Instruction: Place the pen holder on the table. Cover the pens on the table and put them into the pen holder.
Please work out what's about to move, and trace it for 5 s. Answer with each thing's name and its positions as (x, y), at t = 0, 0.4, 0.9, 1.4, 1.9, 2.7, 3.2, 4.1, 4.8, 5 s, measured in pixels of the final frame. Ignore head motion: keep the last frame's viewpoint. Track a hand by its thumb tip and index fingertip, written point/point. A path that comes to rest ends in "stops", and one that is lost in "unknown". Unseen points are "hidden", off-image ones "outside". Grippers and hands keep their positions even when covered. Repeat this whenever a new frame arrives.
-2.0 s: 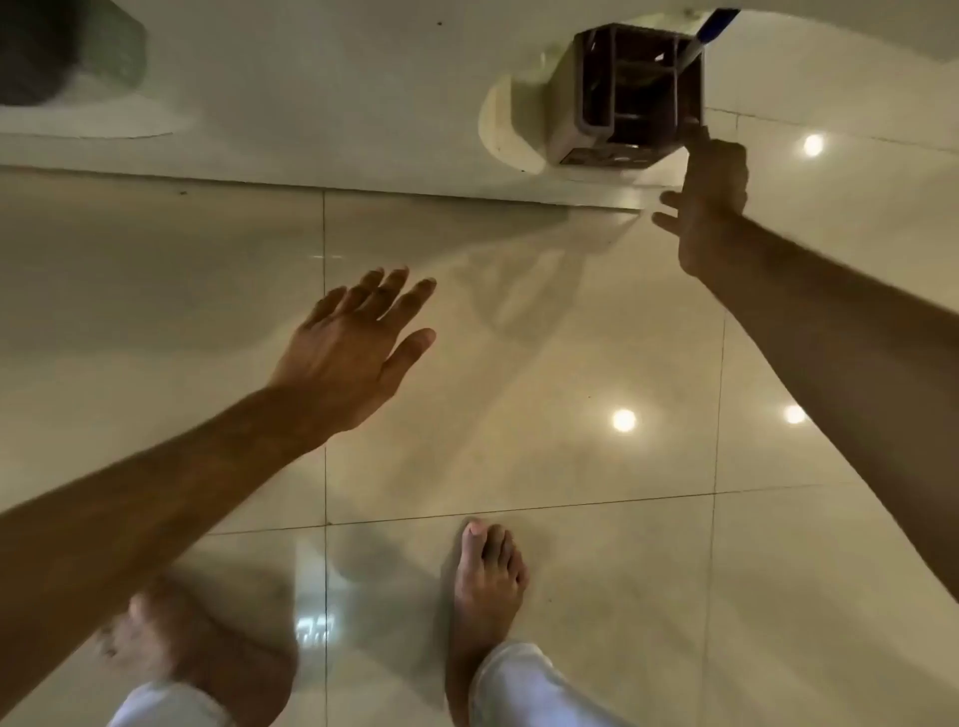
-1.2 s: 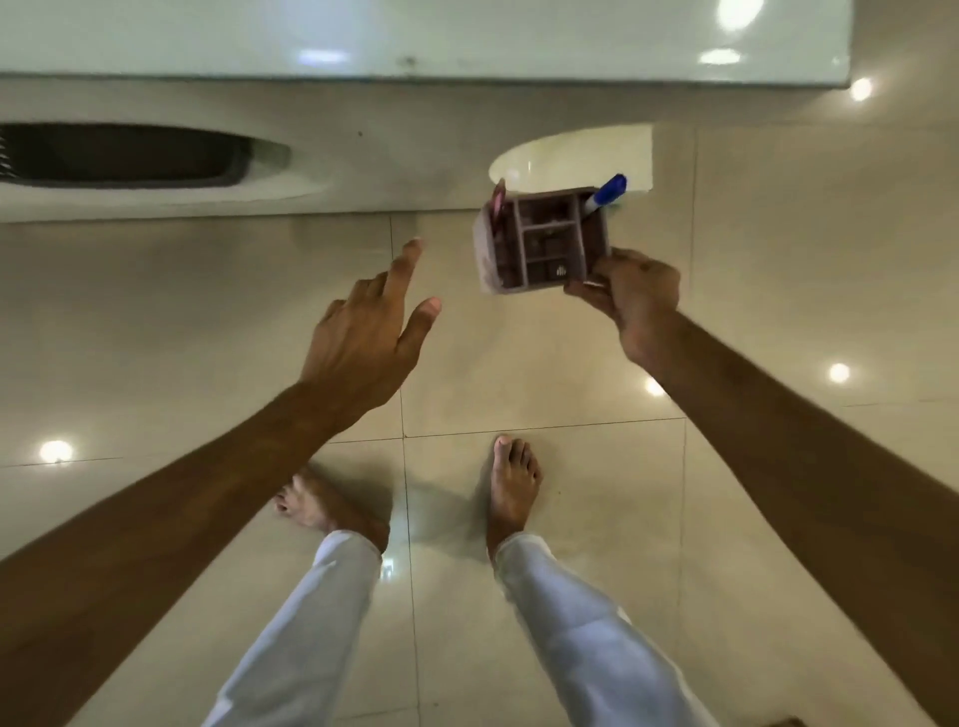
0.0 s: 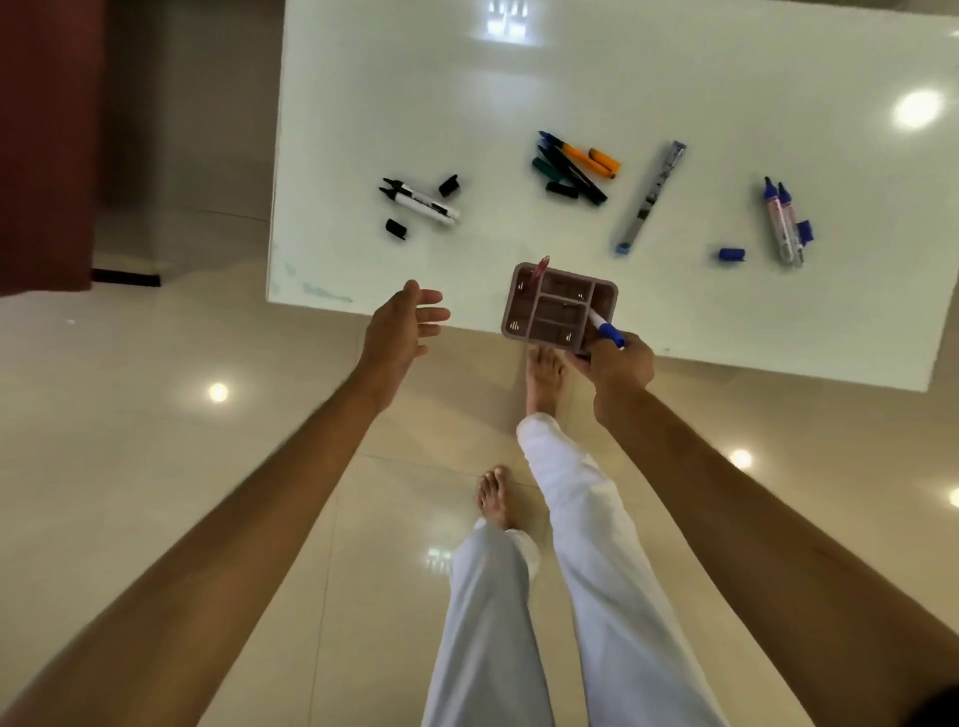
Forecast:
pink pen holder: (559, 307) (535, 267) (519, 233) stops
white marker with black tip: (420, 207) (420, 207) (420, 207) (420, 207) (418, 205) (409, 205) (438, 224) (480, 240) (547, 211) (527, 213)
black marker cap: (396, 228) (396, 228) (396, 228) (390, 229) (371, 214) (343, 194) (379, 198) (458, 214) (567, 198) (533, 198)
thin pink pen: (535, 274) (506, 271) (481, 259) stops
white marker with blue cap: (605, 328) (580, 274) (569, 269) (555, 262) stops
left hand: (411, 285)/(443, 302) (401, 246)/(429, 265) (401, 239)/(395, 252) (401, 230)/(387, 247) (377, 219)/(377, 219) (359, 186)/(355, 195) (395, 197)/(400, 197) (454, 194)/(468, 226) (400, 164)/(431, 205) (407, 172)/(425, 203)
right hand: (592, 351)/(599, 338) (570, 293)/(581, 280) (504, 224)/(521, 218) (445, 227)/(447, 216) (455, 226)/(458, 215) (423, 205)/(427, 205) (446, 222)/(454, 215) (479, 240)/(486, 225) (536, 194)/(547, 190) (521, 202)/(526, 192)

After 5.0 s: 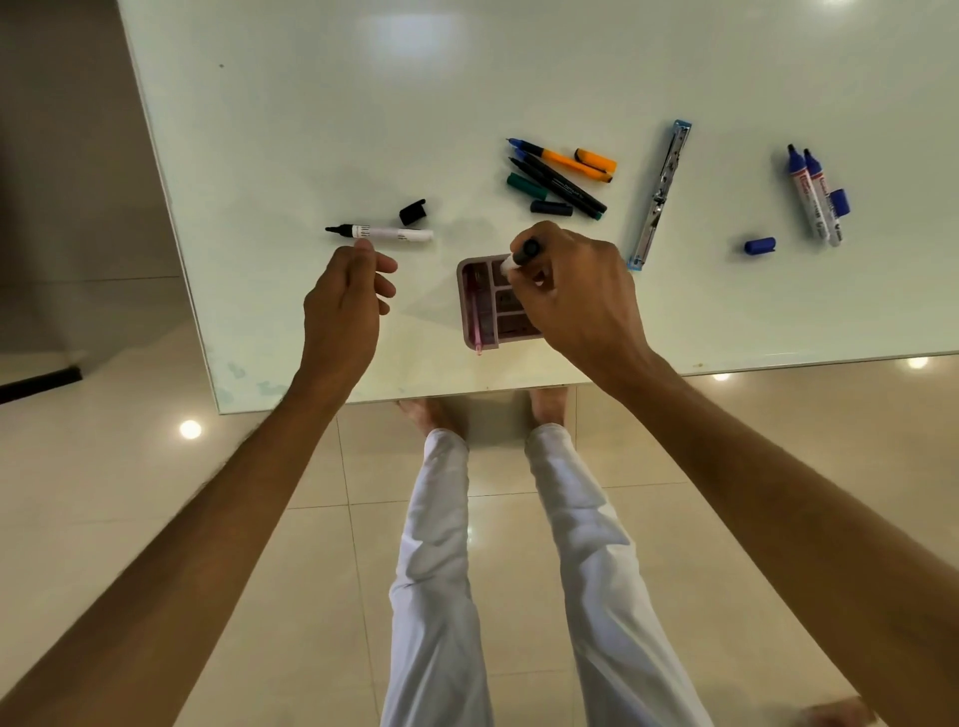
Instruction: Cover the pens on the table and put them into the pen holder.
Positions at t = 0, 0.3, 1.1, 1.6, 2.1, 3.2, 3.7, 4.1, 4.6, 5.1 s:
white marker with black tip: (518, 258) (531, 267) (531, 267) (531, 267) (531, 267) (531, 267) (531, 267) (539, 263) (496, 262) (492, 267)
white marker with black tip: (382, 232) (382, 232) (376, 241) (440, 191) (560, 199) (518, 298) (523, 300) (677, 258) (596, 258) (522, 267)
black marker cap: (529, 249) (554, 262) (554, 262) (554, 262) (554, 262) (554, 262) (554, 262) (563, 260) (504, 255) (496, 262)
black marker cap: (412, 211) (412, 211) (412, 211) (412, 211) (426, 210) (474, 289) (486, 290) (732, 238) (639, 251) (520, 262)
left hand: (357, 247)/(388, 274) (341, 279)/(375, 300) (291, 271)/(327, 292) (354, 258)/(354, 271) (423, 220)/(426, 191) (476, 242)/(487, 293) (474, 238)/(488, 284) (543, 273)/(551, 233) (515, 271)/(506, 248) (504, 270)/(499, 247)
right hand: (517, 262)/(519, 244) (534, 254)/(523, 220) (408, 243)/(398, 233) (451, 195)/(458, 185) (578, 213)/(587, 196) (548, 297)/(542, 295) (551, 279)/(563, 294) (662, 251)/(661, 256) (597, 257)/(609, 242) (537, 260)/(538, 247)

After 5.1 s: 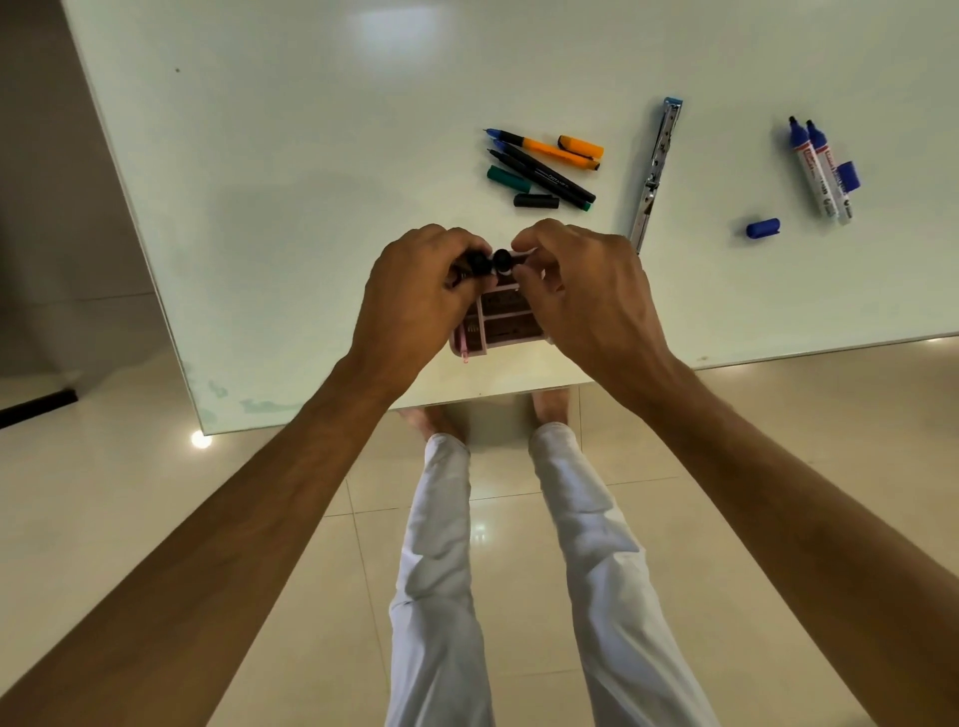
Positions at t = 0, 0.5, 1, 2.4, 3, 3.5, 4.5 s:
white marker with black tip: (475, 267) (503, 253) stops
white marker with black tip: (506, 265) (529, 256) stops
black marker cap: (477, 262) (510, 234) stops
black marker cap: (503, 261) (535, 252) stops
green pen cap: (508, 178) (508, 178) (508, 178) (492, 194) (452, 195) (421, 195) (445, 186)
black pen with blue tip: (547, 171) (547, 171) (542, 169) (563, 193) (599, 198) (612, 206) (615, 180)
left hand: (487, 270)/(481, 245) (483, 282)/(480, 237) (434, 189)/(424, 190) (485, 187)/(486, 171) (457, 205)/(443, 182) (422, 204)/(426, 199) (456, 180)/(455, 180)
right hand: (520, 258)/(521, 243) (602, 231)/(599, 220) (568, 184)/(563, 170) (612, 218)/(612, 211) (663, 209)/(660, 197) (671, 221)/(661, 220) (667, 207)/(659, 201)

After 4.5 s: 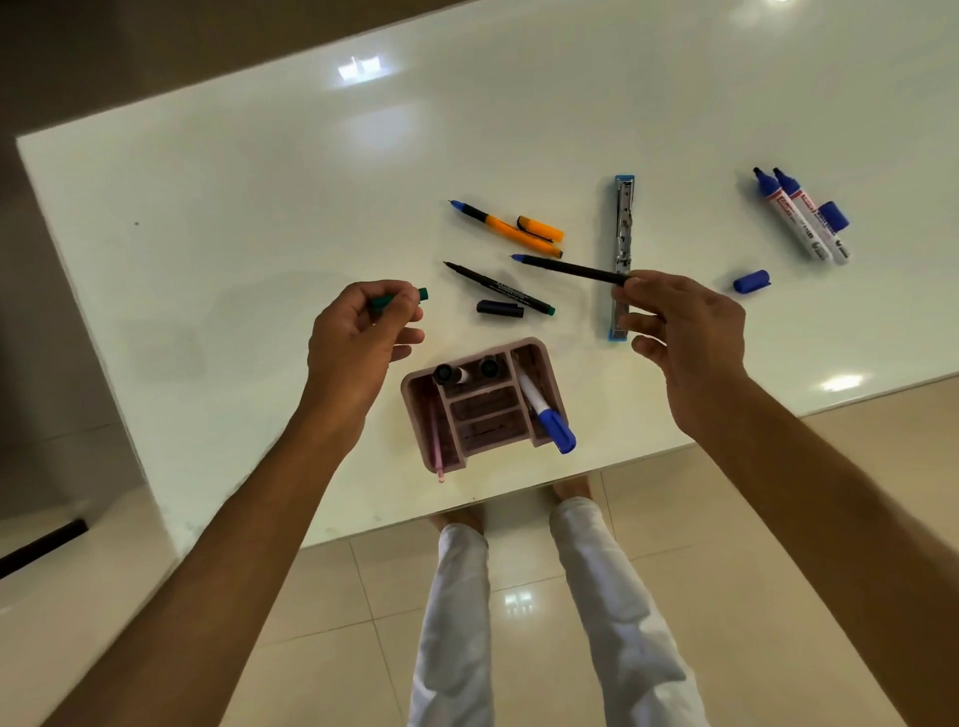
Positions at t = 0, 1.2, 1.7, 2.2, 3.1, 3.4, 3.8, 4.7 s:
thin black pen with green end: (501, 288) (495, 286) (512, 287) (493, 326) (452, 338) (339, 351) (304, 392) (412, 403)
green pen cap: (399, 298) (393, 320) (390, 305) (406, 300) (406, 338) (259, 354) (216, 406) (359, 404)
black pen with blue tip: (574, 268) (542, 279) stops
thin pink pen: (436, 442) (436, 442) (436, 442) (436, 442) (436, 442) (436, 442) (431, 415) (420, 368)
left hand: (406, 293)/(408, 291) (403, 316)/(403, 311) (391, 289)/(406, 297) (407, 285)/(416, 285) (390, 304)/(418, 336) (255, 327)/(273, 349) (232, 383)/(231, 390) (375, 411)/(377, 389)
right hand: (637, 286)/(628, 279) (528, 302)/(535, 284) (572, 325)/(568, 304) (553, 347)/(549, 329) (478, 335)/(481, 342) (493, 358)/(508, 319) (454, 485)/(434, 464) (424, 357)/(409, 340)

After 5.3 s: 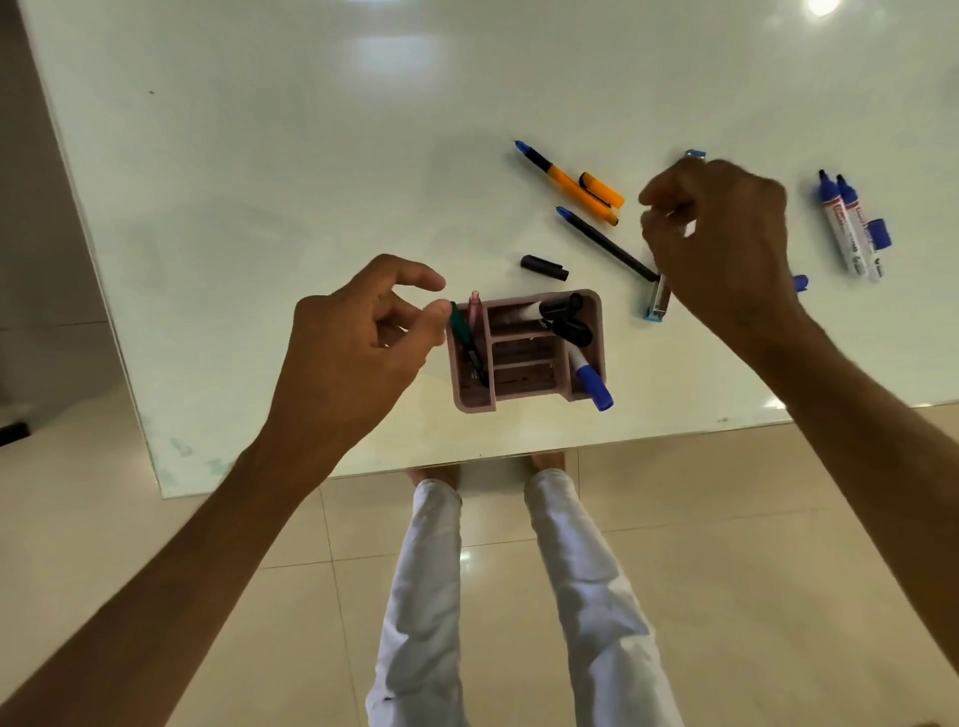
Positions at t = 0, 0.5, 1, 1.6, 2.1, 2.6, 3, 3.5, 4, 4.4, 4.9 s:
black pen with blue tip: (607, 244) (611, 259) (703, 248) (652, 221) (610, 250) (575, 285) (528, 330) (465, 373) (478, 374) stops
slim black pen cap: (544, 267) (544, 267) (546, 267) (504, 246) (474, 250) (484, 277) (477, 310) (430, 340) (462, 346) stops
orange pen with black grip: (568, 183) (568, 183) (568, 183) (568, 183) (568, 183) (568, 183) (568, 183) (568, 183) (568, 183) (583, 181) (644, 116)
orange pen cap: (601, 190) (601, 190) (601, 190) (601, 190) (601, 190) (601, 190) (601, 190) (601, 190) (601, 190) (599, 199) (596, 213)
left hand: (438, 293)/(432, 278) (510, 240)/(504, 223) (544, 273)/(541, 251) (485, 252)/(510, 236) (445, 253)/(477, 240) (471, 257)/(493, 282) (464, 265)/(463, 308) (453, 324)/(426, 339) (444, 284)/(431, 272) (349, 230)/(374, 238) (419, 249)/(428, 248)
right hand: (646, 217)/(644, 202) (631, 272)/(636, 260) (748, 257)/(740, 247) (707, 225)/(695, 214) (679, 250)/(661, 236) (617, 293)/(594, 282) (552, 324)/(529, 331) (803, 199)/(783, 173) (590, 218)/(603, 171) (601, 216)/(608, 196) (615, 190)/(584, 190)

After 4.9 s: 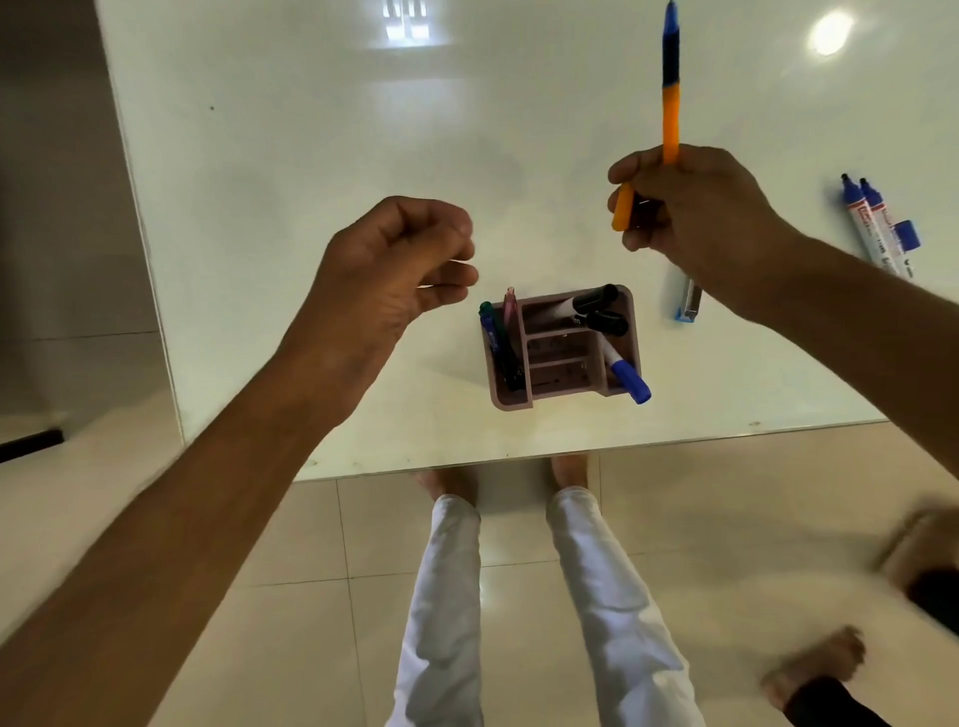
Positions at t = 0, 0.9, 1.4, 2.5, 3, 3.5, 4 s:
orange pen with black grip: (670, 112) (666, 152) (598, 300) (524, 298) (507, 373) (484, 366) (498, 351)
orange pen cap: (623, 207) (533, 247) (486, 235) (472, 256) (488, 334) (469, 321) (485, 299)
silver and blue stapler: (691, 292) (691, 292) (691, 292) (691, 292) (691, 292) (691, 292) (705, 243)
left hand: (456, 234)/(465, 233) (508, 253)/(535, 216) (464, 219)/(466, 215) (452, 226)/(441, 224) (503, 330)/(483, 307) (487, 297)/(468, 283) (503, 272)/(478, 257)
right hand: (641, 186)/(612, 185) (666, 202)/(632, 222) (616, 312)/(609, 344) (729, 135)/(674, 200) (803, 198)/(763, 241) (684, 270)/(709, 280) (679, 291)/(706, 297)

